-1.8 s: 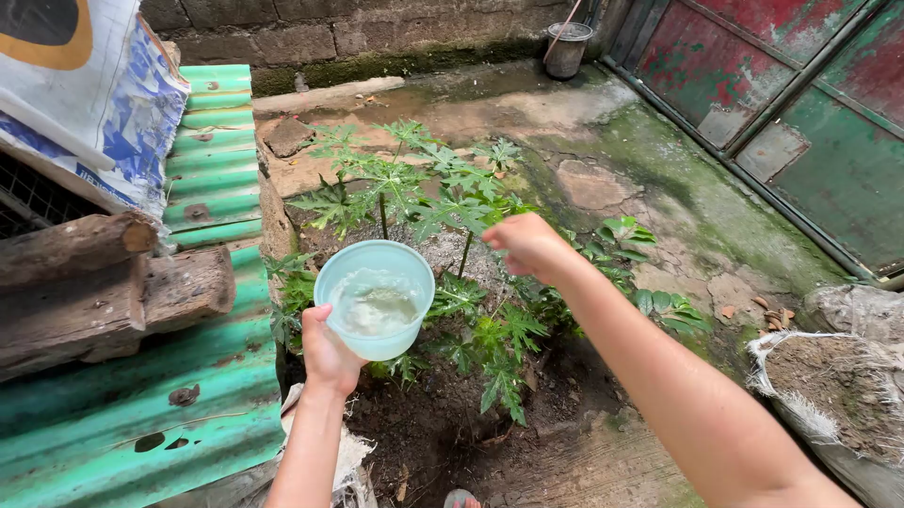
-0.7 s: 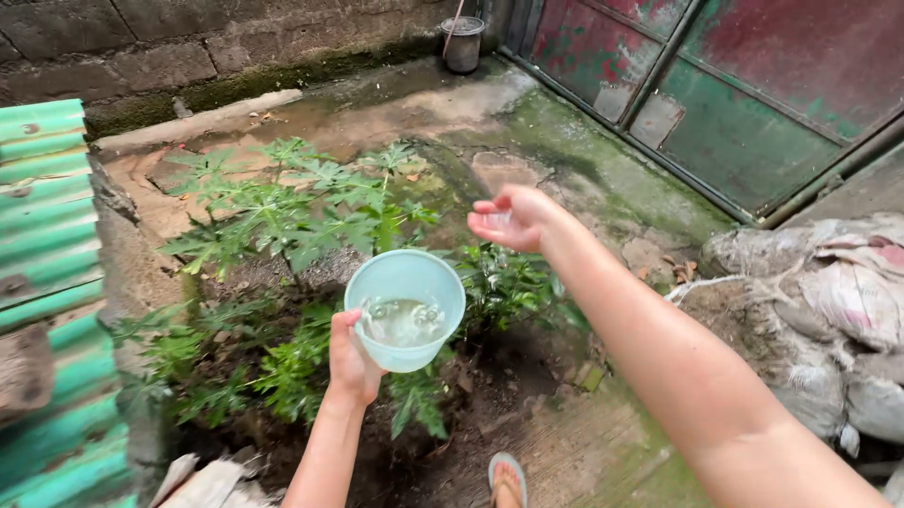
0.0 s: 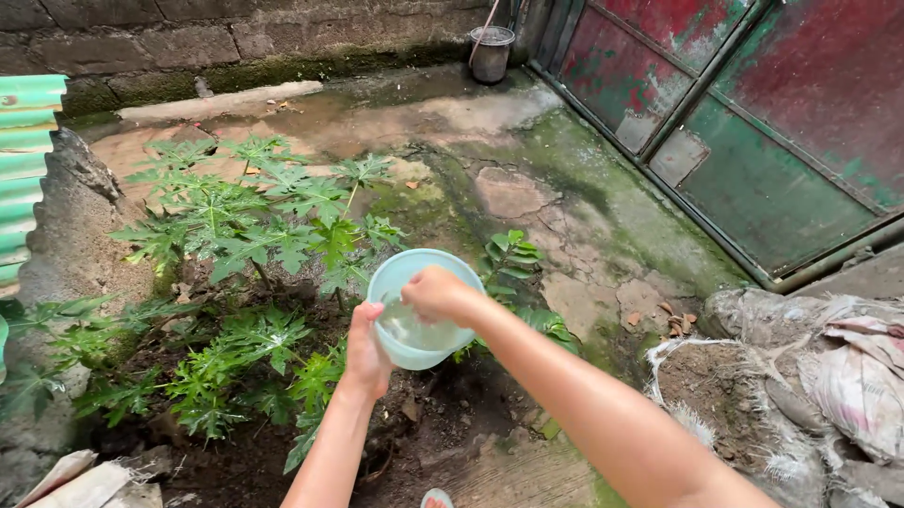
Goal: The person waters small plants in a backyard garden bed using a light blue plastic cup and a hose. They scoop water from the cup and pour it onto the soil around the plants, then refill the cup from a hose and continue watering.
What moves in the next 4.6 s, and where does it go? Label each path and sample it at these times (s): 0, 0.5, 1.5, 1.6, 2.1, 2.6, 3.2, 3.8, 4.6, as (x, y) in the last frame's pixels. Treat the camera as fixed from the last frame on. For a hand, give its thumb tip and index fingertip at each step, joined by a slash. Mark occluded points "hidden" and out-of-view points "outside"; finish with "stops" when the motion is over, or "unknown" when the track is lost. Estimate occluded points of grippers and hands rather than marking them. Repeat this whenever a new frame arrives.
light blue plastic cup: (424, 309) (400, 293) (392, 270) (379, 265) (338, 244) (421, 254) (456, 268) (482, 275) (423, 254)
left hand: (375, 303)/(401, 289) (351, 290)/(377, 276) (355, 263)/(371, 252) (336, 258)/(356, 245) (289, 243)/(313, 233) (381, 236)/(398, 231) (418, 254)/(428, 244) (445, 256)/(454, 245) (383, 242)/(397, 235)
right hand: (407, 294)/(406, 304) (456, 215)/(440, 224) (384, 257)/(377, 263) (389, 231)/(382, 235) (457, 235)/(451, 243) (393, 244)/(398, 260) (556, 242)/(547, 252) (479, 247)/(476, 258) (523, 200)/(514, 205)

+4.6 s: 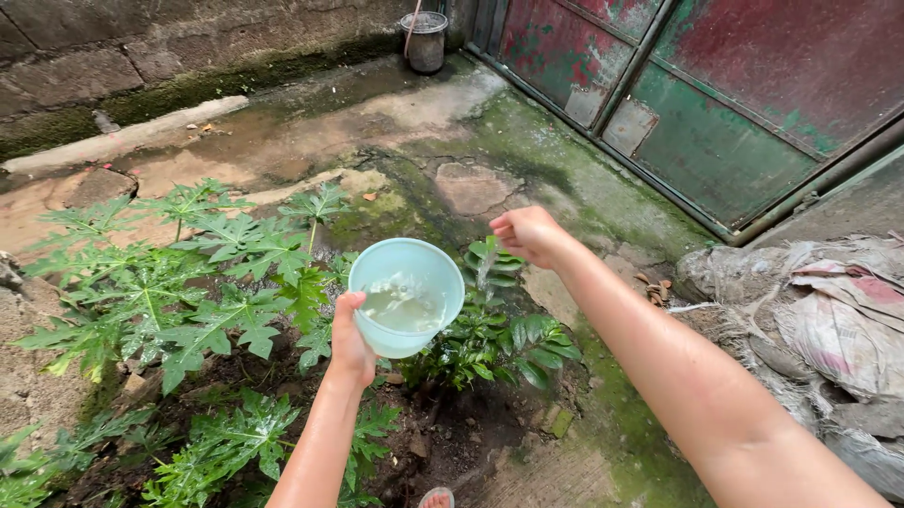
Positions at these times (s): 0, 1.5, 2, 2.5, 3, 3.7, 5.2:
light blue plastic cup: (405, 296) (406, 267) (465, 277) (406, 298) (407, 296) (408, 316) (377, 341)
left hand: (359, 295)/(370, 279) (363, 272)/(375, 257) (428, 277)/(421, 263) (366, 314)/(371, 292) (366, 313)/(372, 291) (369, 340)/(370, 314) (342, 369)/(336, 335)
right hand: (502, 217)/(492, 222) (486, 213)/(485, 220) (422, 294)/(431, 304) (456, 200)/(450, 216) (419, 225)/(402, 224) (424, 237)/(427, 248) (455, 253)/(458, 272)

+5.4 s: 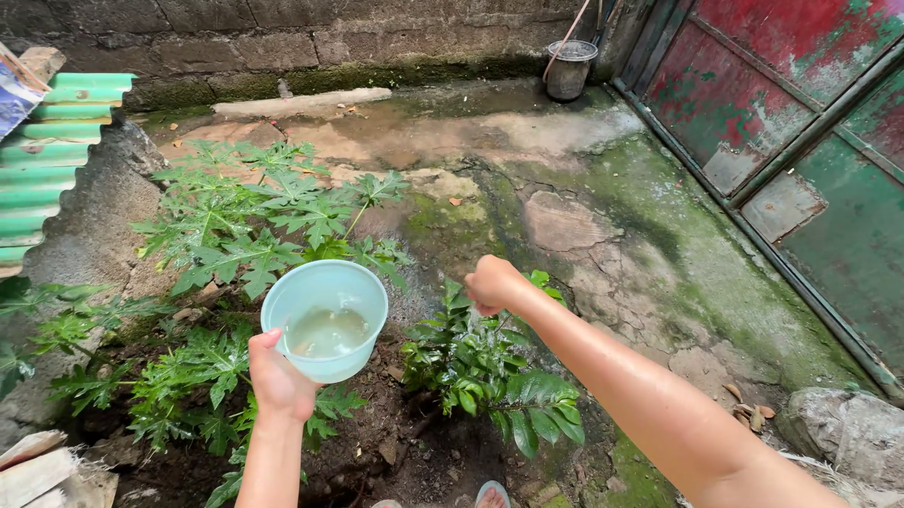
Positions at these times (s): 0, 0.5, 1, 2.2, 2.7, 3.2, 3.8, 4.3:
light blue plastic cup: (325, 320) (351, 334) (373, 357) (286, 323) (329, 325) (285, 318) (176, 334) (234, 312)
left hand: (272, 335)/(295, 304) (302, 349)/(314, 317) (318, 355)/(339, 323) (223, 324)/(259, 301) (273, 315)/(297, 300) (222, 317)/(254, 295) (101, 346)/(135, 325) (165, 314)/(198, 297)
right hand: (472, 283)/(477, 303) (420, 302)/(401, 279) (359, 362)/(373, 365) (457, 305)/(455, 310) (314, 332)/(330, 336) (297, 268)/(288, 276) (307, 251)/(309, 258) (233, 315)/(236, 333)

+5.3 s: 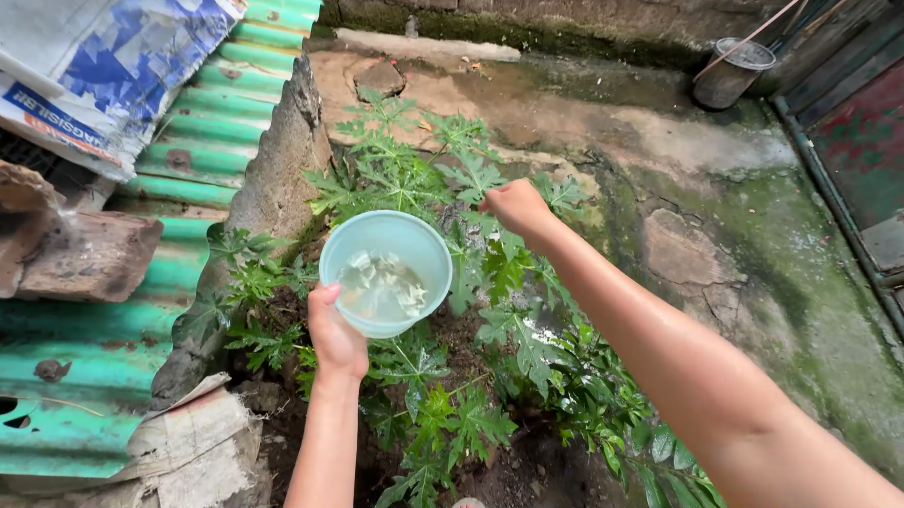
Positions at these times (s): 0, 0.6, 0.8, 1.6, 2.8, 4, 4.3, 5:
light blue plastic cup: (386, 272) (424, 284) (424, 293) (370, 305) (386, 319) (269, 340) (206, 343) (327, 385)
left hand: (335, 285)/(342, 255) (376, 287)/(375, 266) (379, 289)/(374, 276) (320, 307)/(324, 290) (335, 317)/(338, 297) (207, 370)/(232, 329) (137, 380)/(163, 340) (262, 408)/(271, 370)
right hand: (489, 198)/(479, 209) (404, 297)/(418, 308) (408, 282)/(408, 285) (447, 219)/(440, 218) (486, 207)/(483, 218) (324, 261)/(322, 279) (357, 280)/(355, 297) (318, 393)/(328, 410)

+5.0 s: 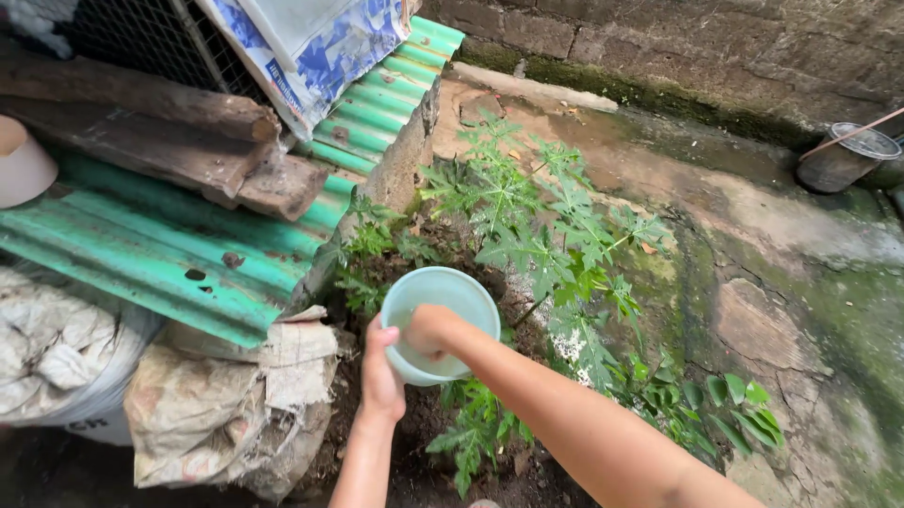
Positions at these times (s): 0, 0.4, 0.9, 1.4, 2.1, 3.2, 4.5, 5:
light blue plastic cup: (439, 326) (422, 365) (407, 414) (471, 441) (347, 343) (304, 313) (323, 282) (249, 262)
left hand: (393, 325)/(393, 305) (374, 363)/(376, 342) (350, 411)/(353, 380) (420, 419)/(405, 380) (293, 329)/(309, 309) (280, 293)/(293, 279) (286, 281)/(305, 261) (201, 275)/(232, 260)
right hand: (417, 340)/(425, 356) (465, 296)/(466, 309) (512, 295)/(506, 289) (428, 398)/(435, 419) (466, 221)/(460, 221) (354, 258)/(352, 261) (327, 284)/(322, 297) (365, 145)/(357, 157)

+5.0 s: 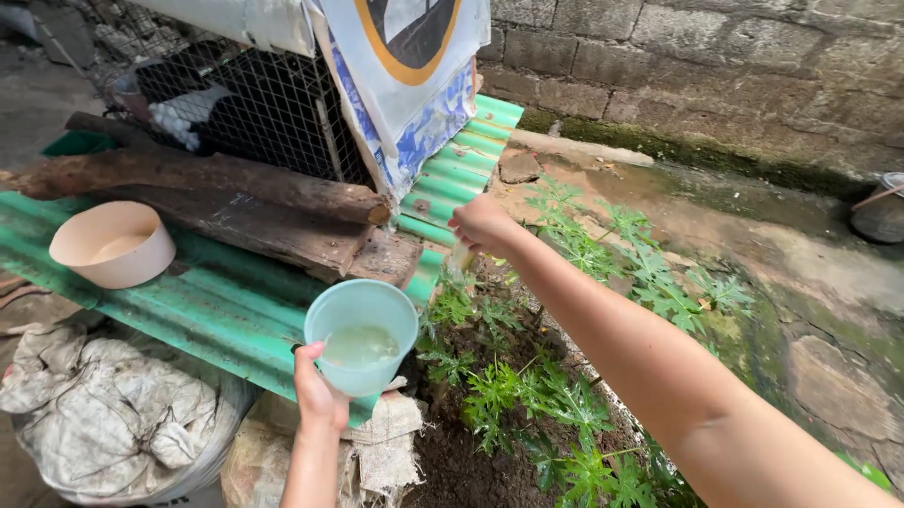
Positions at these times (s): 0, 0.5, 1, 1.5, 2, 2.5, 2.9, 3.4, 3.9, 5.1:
light blue plastic cup: (360, 336) (332, 335) (329, 318) (333, 313) (308, 317) stops
left hand: (312, 348)/(331, 330) (317, 369)/(321, 346) (329, 349)/(316, 333) (337, 349)/(324, 320) (322, 328)/(334, 356) (448, 396)/(452, 396) (478, 422)/(478, 423) (481, 418)/(458, 421) (467, 398)/(449, 406) (478, 410)/(472, 408)
right hand: (459, 218)/(452, 229) (483, 277)/(473, 266) (389, 320)/(397, 319) (377, 327)/(391, 320) (361, 321)/(377, 318) (472, 394)/(469, 385) (528, 432)/(523, 420) (520, 433)/(532, 432) (502, 450)/(523, 442) (485, 404)/(493, 404)

